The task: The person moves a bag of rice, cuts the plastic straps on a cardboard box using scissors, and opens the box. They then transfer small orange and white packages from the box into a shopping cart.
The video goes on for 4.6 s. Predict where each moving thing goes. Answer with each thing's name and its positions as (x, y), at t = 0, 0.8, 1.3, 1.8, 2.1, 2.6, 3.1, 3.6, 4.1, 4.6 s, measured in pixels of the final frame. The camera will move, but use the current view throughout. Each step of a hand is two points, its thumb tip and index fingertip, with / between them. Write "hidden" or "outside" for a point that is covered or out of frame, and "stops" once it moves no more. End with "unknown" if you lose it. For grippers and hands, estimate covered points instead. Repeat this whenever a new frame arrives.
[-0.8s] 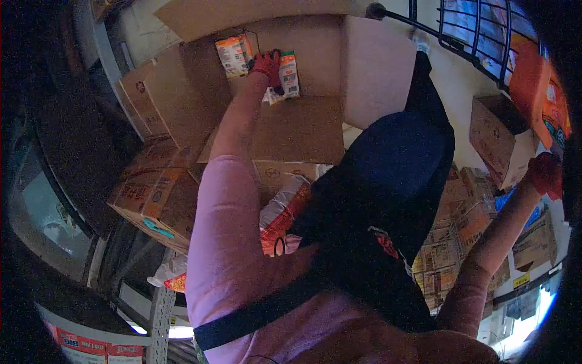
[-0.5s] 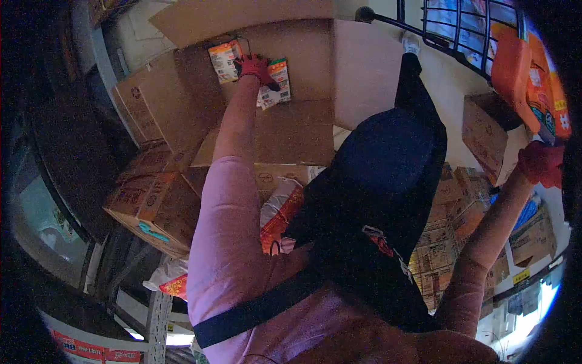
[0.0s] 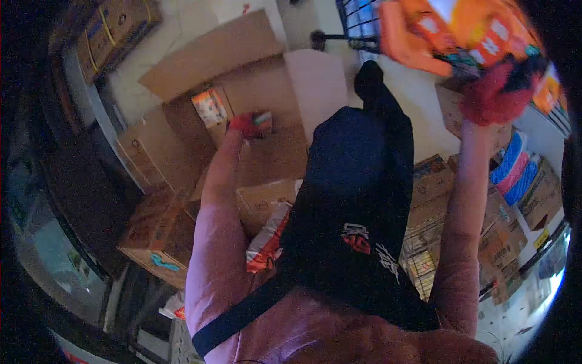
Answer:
small orange and white packet: (209, 107) (209, 107) (209, 107) (209, 107) (210, 99) (247, 107) (248, 111) hidden hidden hidden
right hand: (499, 52)/(523, 60) (485, 56)/(520, 62) (498, 40)/(515, 46) (498, 53)/(517, 62) (499, 58)/(521, 66) (503, 59)/(523, 69) (486, 44)/(514, 51) (495, 69)/(519, 63) (509, 106)/(512, 82) (503, 98)/(511, 85)

